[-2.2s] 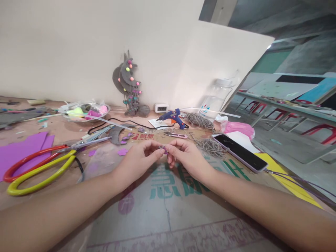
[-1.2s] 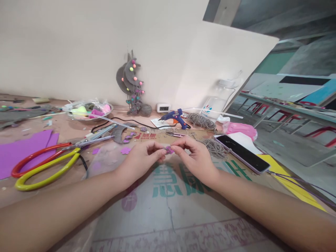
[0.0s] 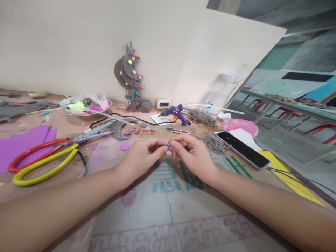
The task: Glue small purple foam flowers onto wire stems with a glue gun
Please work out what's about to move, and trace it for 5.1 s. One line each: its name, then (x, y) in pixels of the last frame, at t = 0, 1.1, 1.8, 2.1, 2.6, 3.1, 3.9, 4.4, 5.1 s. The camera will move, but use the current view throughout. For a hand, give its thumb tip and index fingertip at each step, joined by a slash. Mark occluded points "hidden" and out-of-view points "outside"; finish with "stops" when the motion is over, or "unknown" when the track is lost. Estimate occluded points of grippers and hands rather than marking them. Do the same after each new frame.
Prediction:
left hand: (167, 148)/(172, 153) (167, 142)/(166, 149) (164, 141)/(167, 146) (166, 143)/(167, 150) (168, 147)/(168, 149) (165, 145)/(169, 150) (168, 146)/(172, 152) (159, 134)/(159, 137) (162, 136)/(159, 146)
right hand: (172, 142)/(170, 145) (175, 140)/(172, 134) (171, 143)/(165, 139) (169, 144)/(167, 142) (168, 144)/(171, 145) stops

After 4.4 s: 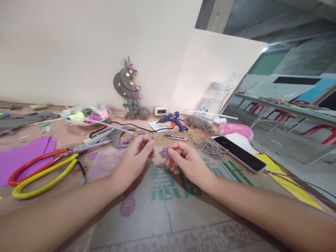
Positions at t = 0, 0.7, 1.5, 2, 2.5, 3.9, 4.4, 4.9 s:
left hand: (155, 142)/(156, 145) (159, 144)/(156, 153) (160, 147)/(158, 153) (161, 147)/(159, 154) (163, 151)/(162, 154) stops
right hand: (169, 149)/(169, 154) (168, 147)/(169, 152) (192, 123)/(187, 127) (177, 145)/(175, 150) (174, 147)/(169, 150) (182, 137)/(174, 135) (174, 148)/(173, 153) (173, 146)/(175, 157)

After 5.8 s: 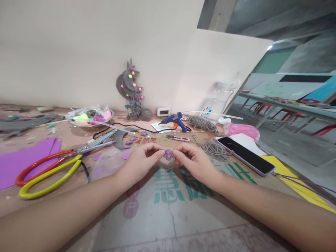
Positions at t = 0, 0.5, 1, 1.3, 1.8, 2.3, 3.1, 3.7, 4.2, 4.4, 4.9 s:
small metal thread snips: (178, 139) (178, 139) (178, 139) (178, 139) (178, 139) (178, 139) (180, 132) (174, 148) (172, 150) stops
left hand: (165, 152)/(166, 155) (159, 147)/(159, 145) (167, 154)/(168, 157) (165, 153)/(169, 157) (158, 145)/(159, 156) (164, 152)/(165, 157) (164, 153)/(163, 159) stops
right hand: (174, 152)/(176, 159) (174, 151)/(176, 158) (172, 154)/(172, 159) (173, 152)/(173, 158) (176, 149)/(177, 158) (179, 143)/(176, 152) (186, 136)/(180, 134) (182, 154)/(175, 144) (181, 157)/(173, 146) stops

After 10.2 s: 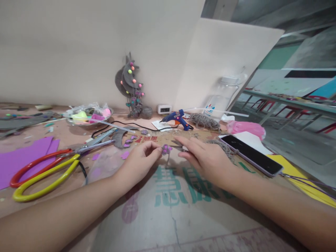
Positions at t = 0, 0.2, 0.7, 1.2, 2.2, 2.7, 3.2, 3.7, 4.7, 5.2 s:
small metal thread snips: (179, 146) (189, 129) (180, 143) (181, 143) hidden hidden hidden hidden (178, 143) (181, 127)
right hand: (183, 151)/(177, 138) (190, 135)/(186, 121) (187, 141)/(181, 136) (187, 140)/(181, 138) (168, 146)/(167, 150) (167, 148)/(167, 152) (169, 145)/(165, 139) (167, 149)/(162, 142) (185, 145)/(181, 140) (186, 134)/(176, 126)

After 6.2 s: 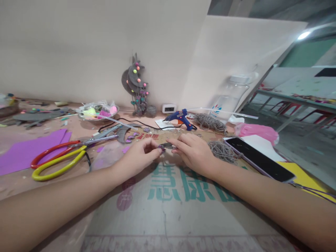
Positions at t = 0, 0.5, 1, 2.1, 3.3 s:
small metal thread snips: (169, 146) (170, 143) (168, 139) hidden hidden
right hand: (173, 150)/(169, 141) (176, 146)/(170, 138) (175, 143)/(168, 131) (166, 150)/(166, 156) (168, 145)/(167, 152)

